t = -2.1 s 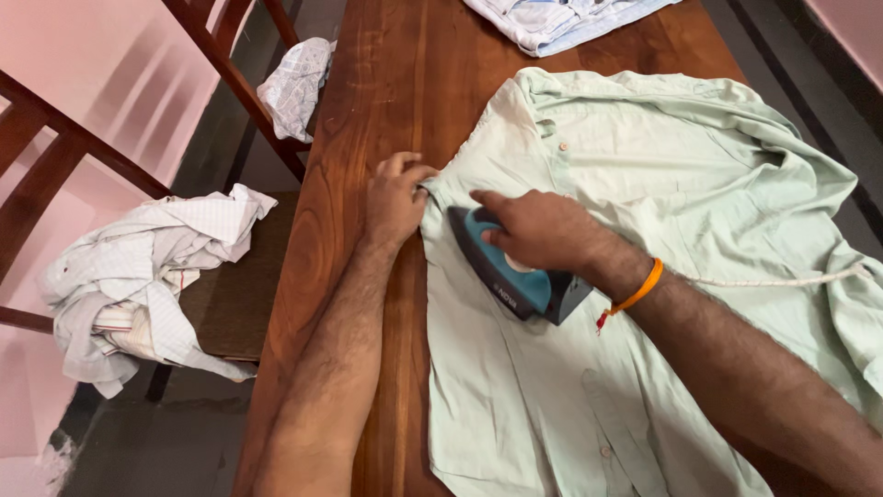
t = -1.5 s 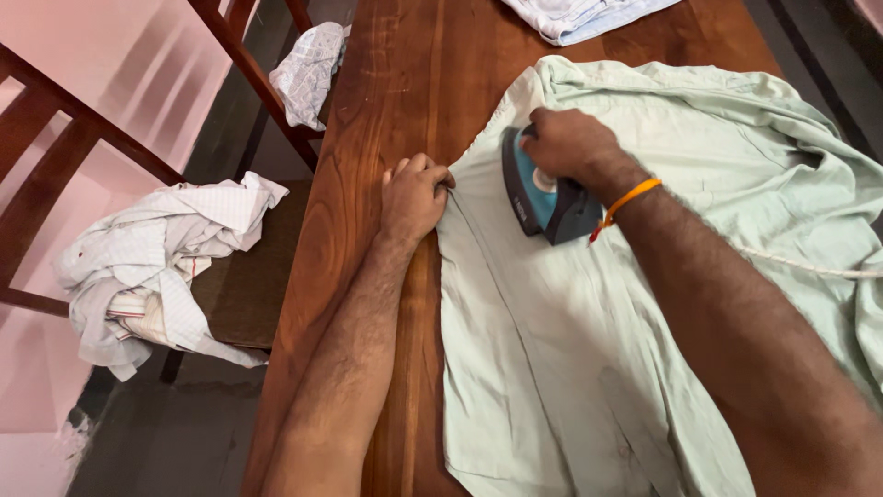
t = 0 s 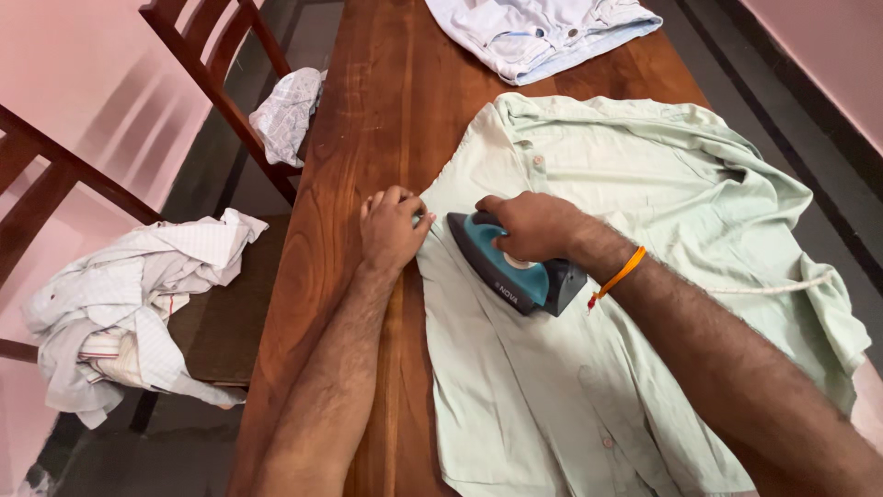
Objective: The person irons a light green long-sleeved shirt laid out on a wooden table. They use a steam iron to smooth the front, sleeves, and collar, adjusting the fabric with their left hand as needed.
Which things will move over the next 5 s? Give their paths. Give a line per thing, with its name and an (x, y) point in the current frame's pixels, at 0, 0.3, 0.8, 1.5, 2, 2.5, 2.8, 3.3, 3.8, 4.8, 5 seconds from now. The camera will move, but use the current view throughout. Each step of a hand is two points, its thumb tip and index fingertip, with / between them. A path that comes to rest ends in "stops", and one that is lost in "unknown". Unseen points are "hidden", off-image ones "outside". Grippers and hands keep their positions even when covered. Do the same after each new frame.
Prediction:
teal and black steam iron: (516, 265) (520, 275) (529, 296) (515, 265) (521, 276) (525, 284) (522, 287) (528, 294) (536, 330) (536, 286) (535, 255)
left hand: (434, 216)/(424, 213) (447, 225)/(446, 208) (442, 225)/(441, 203) (447, 212)/(439, 180) (448, 210)/(440, 179) (447, 210)/(441, 177) (447, 209)/(441, 178) (447, 210)/(441, 179) (447, 209)/(439, 179) (452, 217)/(442, 190) (447, 215)/(437, 186)
right hand: (499, 245)/(483, 209) (501, 256)/(483, 223) (509, 272)/(491, 237) (501, 234)/(494, 220) (502, 257)/(505, 234) (523, 250)/(506, 241) (521, 251)/(503, 243) (524, 257)/(510, 249) (537, 297)/(519, 280) (536, 257)/(521, 224) (530, 216)/(526, 206)

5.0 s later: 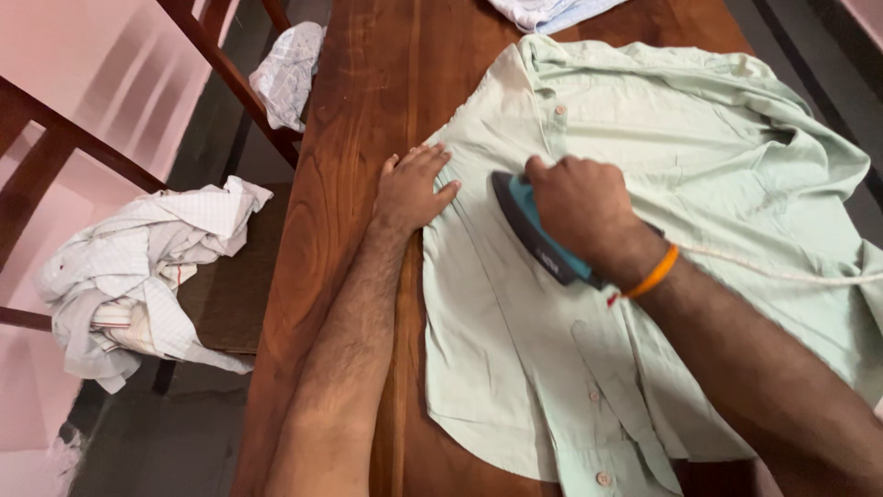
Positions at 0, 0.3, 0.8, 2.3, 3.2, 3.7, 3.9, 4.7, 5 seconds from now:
teal and black steam iron: (553, 229) (551, 221) (567, 299) (524, 215) (521, 179) (532, 235) (537, 248) (539, 250) (531, 236)
left hand: (458, 186)/(447, 154) (454, 184)/(447, 149) (449, 182)/(445, 148) (575, 438)/(607, 358) (580, 393)/(600, 327) (593, 427)/(605, 367) (545, 314)/(536, 295) (481, 245)/(460, 188) (471, 229)/(453, 176)
right hand: (549, 187)/(544, 176) (543, 180)/(539, 175) (569, 266)/(544, 246) (505, 182)/(524, 174) (517, 141)/(523, 132) (515, 206)/(526, 188) (517, 224)/(533, 202) (518, 233)/(536, 208) (509, 222)/(528, 196)

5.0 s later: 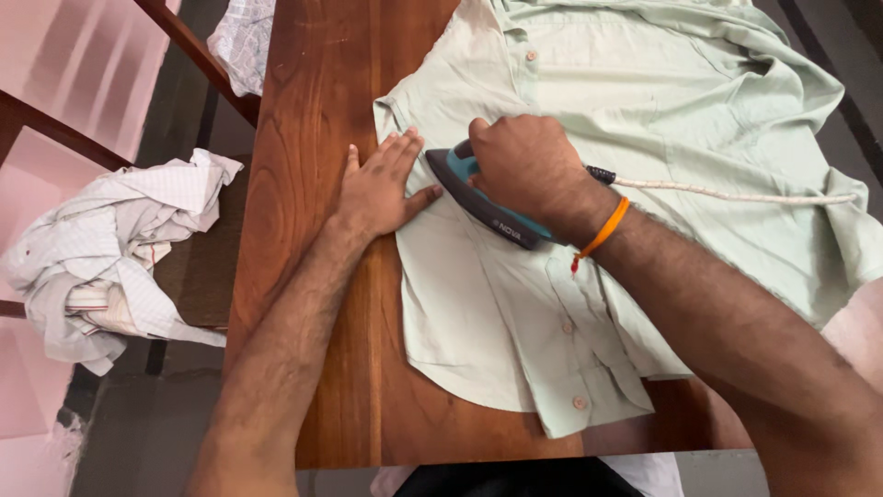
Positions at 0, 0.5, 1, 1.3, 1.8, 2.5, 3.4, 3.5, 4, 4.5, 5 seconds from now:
teal and black steam iron: (497, 195) (495, 191) (507, 215) (518, 242) (525, 291) (524, 293) (533, 278) (534, 270) (540, 303) (549, 293) (568, 328)
left hand: (439, 193)/(416, 138) (429, 178)/(410, 126) (424, 178)/(407, 126) (420, 171)/(404, 128) (416, 171)/(401, 129) (415, 176)/(401, 139) (417, 178)/(404, 141) (417, 177)/(404, 141) (436, 179)/(426, 144) (450, 189)/(439, 149) (448, 188)/(437, 148)
right hand: (473, 182)/(491, 152) (483, 145)/(483, 136) (501, 176)/(495, 169) (512, 202)/(504, 195) (527, 262)/(510, 254) (521, 266)/(508, 255) (533, 241)/(530, 231) (536, 233)/(533, 222) (525, 284)/(522, 261) (538, 271)/(553, 252) (559, 323)/(548, 288)

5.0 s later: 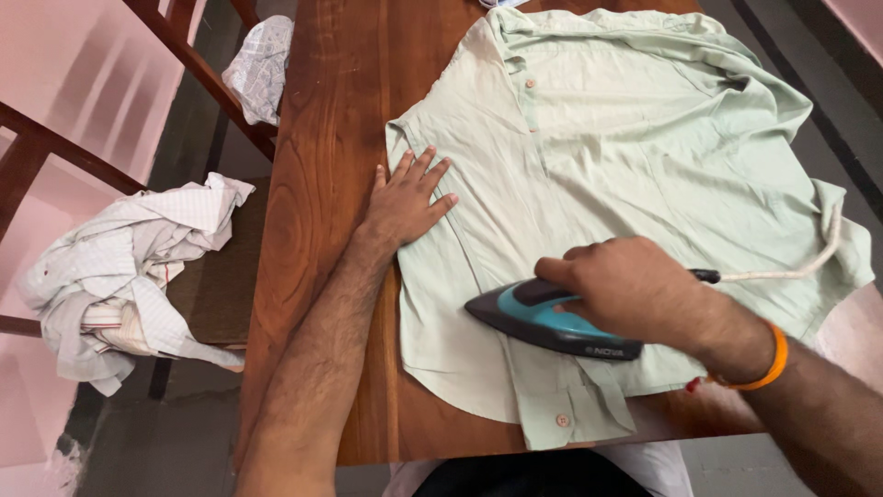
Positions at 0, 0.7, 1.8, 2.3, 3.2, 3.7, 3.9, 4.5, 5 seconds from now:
teal and black steam iron: (570, 316) (658, 232) (610, 240) (613, 236) (606, 138) (619, 184) (629, 218) (622, 188) (620, 136)
left hand: (455, 196)/(445, 160) (490, 223)/(484, 172) (465, 228)/(461, 177) (563, 282)/(539, 206) (583, 371)/(617, 326) (583, 373)/(617, 328) (582, 375)/(616, 333) (582, 383)/(623, 350) (581, 382)/(621, 349)
right hand: (561, 312)/(550, 280) (645, 211)/(653, 180) (584, 228)/(610, 204) (590, 218)/(618, 197) (586, 116)/(613, 97) (595, 174)/(618, 145) (609, 208)/(633, 181) (599, 182)/(632, 152) (600, 124)/(634, 97)

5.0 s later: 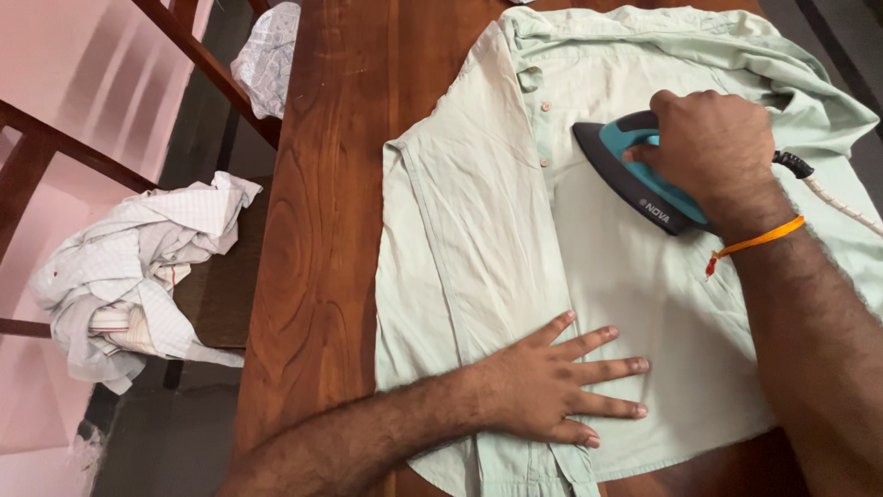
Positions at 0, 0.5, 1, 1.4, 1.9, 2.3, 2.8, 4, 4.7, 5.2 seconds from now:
teal and black steam iron: (650, 171) (658, 212) (660, 227) (615, 265) (605, 246) (600, 166) (576, 121) (517, 261) (498, 194) (518, 154)
light green long-sleeved shirt: (632, 231) (632, 231) (632, 231) (632, 231) (622, 249) (625, 247) (629, 237) stops
left hand: (594, 452)/(640, 417) (595, 453)/(642, 418) (594, 451)/(640, 415) (595, 482)/(647, 412) outside/(656, 433) (589, 496)/(654, 448) (580, 496)/(652, 447) (599, 492)/(660, 462) (582, 489)/(643, 447) (586, 485)/(646, 432)
right hand: (628, 157)/(668, 128) (629, 199)/(666, 168) (633, 220)/(673, 185) (600, 251)/(619, 220) (586, 233)/(625, 208) (569, 143)/(593, 129) (571, 81)/(577, 78) (491, 230)/(504, 203) (489, 155)/(494, 146) (497, 124)/(513, 107)

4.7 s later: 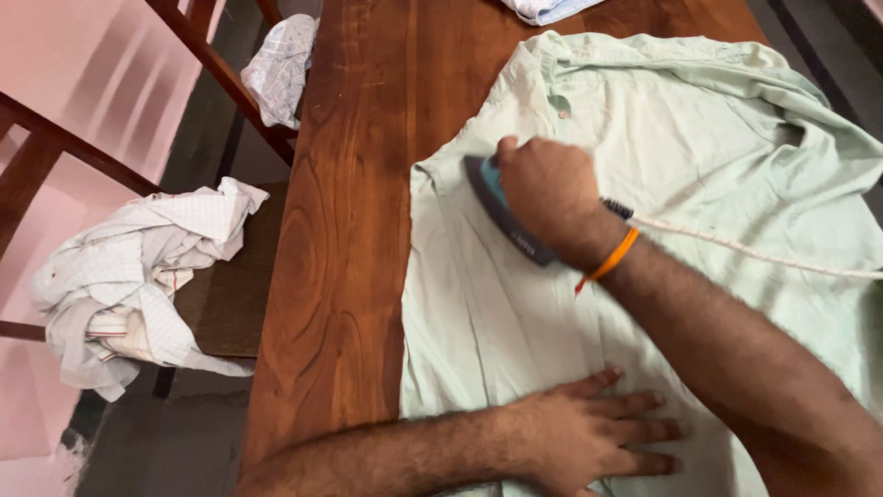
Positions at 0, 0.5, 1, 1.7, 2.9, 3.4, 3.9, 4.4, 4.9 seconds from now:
teal and black steam iron: (521, 208) (540, 169) (537, 240) (554, 271) (570, 280) (593, 364) (601, 372) (584, 305) (569, 250)
left hand: outside/(668, 467) outside/(669, 451) outside/(674, 452) (513, 212)/(517, 222) (489, 211)/(474, 167) (499, 225)/(469, 164) (498, 222)/(470, 163) (490, 214)/(480, 175) (477, 204)/(479, 180)
right hand: (514, 170)/(519, 161) (520, 139)/(536, 123) (512, 214)/(527, 197) (518, 250)/(539, 224) (540, 262)/(549, 235) (576, 362)/(583, 324) (587, 380)/(589, 336) (557, 292)/(574, 268) (546, 239)/(563, 209)

